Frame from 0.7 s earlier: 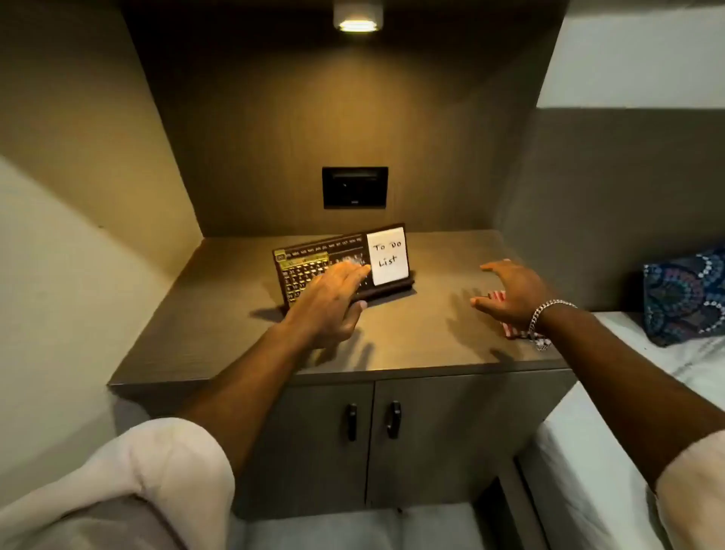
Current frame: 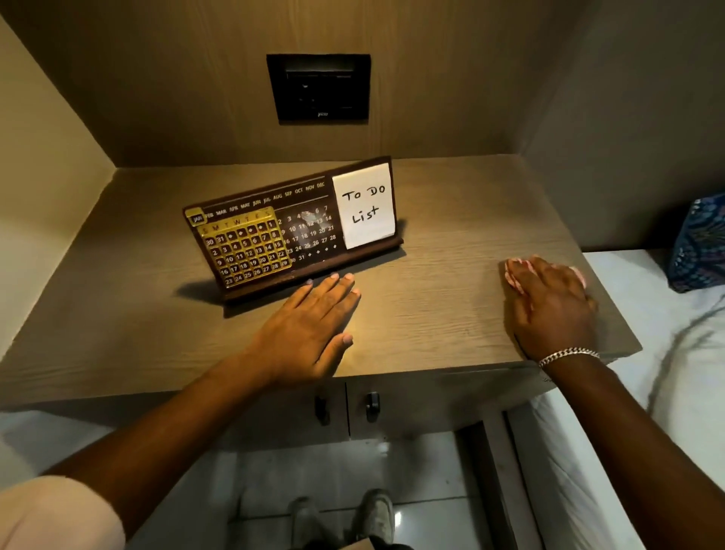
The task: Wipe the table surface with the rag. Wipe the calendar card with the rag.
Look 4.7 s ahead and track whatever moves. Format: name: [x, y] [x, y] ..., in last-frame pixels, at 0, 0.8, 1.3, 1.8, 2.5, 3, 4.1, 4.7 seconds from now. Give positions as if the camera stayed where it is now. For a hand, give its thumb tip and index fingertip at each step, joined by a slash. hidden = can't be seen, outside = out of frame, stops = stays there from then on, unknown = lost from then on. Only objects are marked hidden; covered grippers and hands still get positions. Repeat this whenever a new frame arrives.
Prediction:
red and white checked rag: [546, 284] [375, 257] [321, 234] [304, 229] [314, 236] [321, 235] [291, 248] [323, 230]
left hand: [352, 334]/[357, 286] [281, 206]/[315, 153] unknown
right hand: [511, 289]/[515, 265] [382, 246]/[396, 225] [310, 242]/[332, 212] [302, 232]/[322, 206] [311, 249]/[323, 219] [324, 246]/[333, 215] [286, 268]/[297, 235] [322, 251]/[336, 215]

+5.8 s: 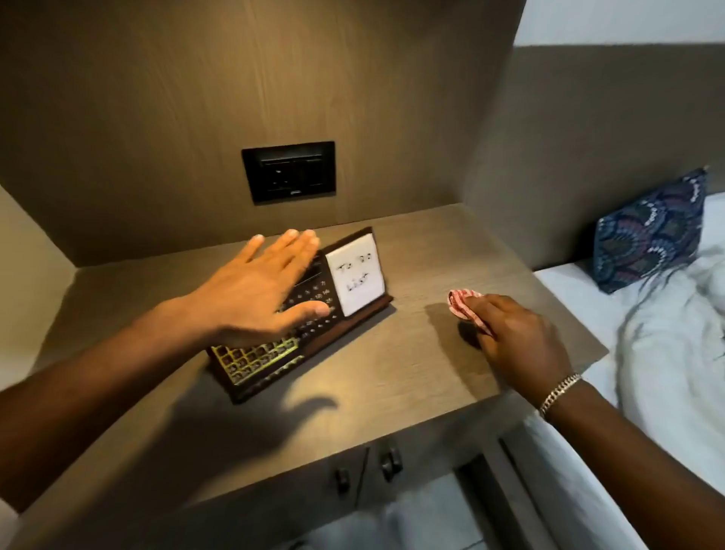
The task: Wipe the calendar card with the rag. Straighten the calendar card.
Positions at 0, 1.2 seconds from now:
red and white checked rag: [468, 308] [527, 326]
brown desk calendar with to-do card: [304, 312] [302, 289]
left hand: [324, 309]/[316, 236] [227, 331]/[212, 334]
right hand: [472, 329]/[465, 298] [365, 298]/[372, 272]

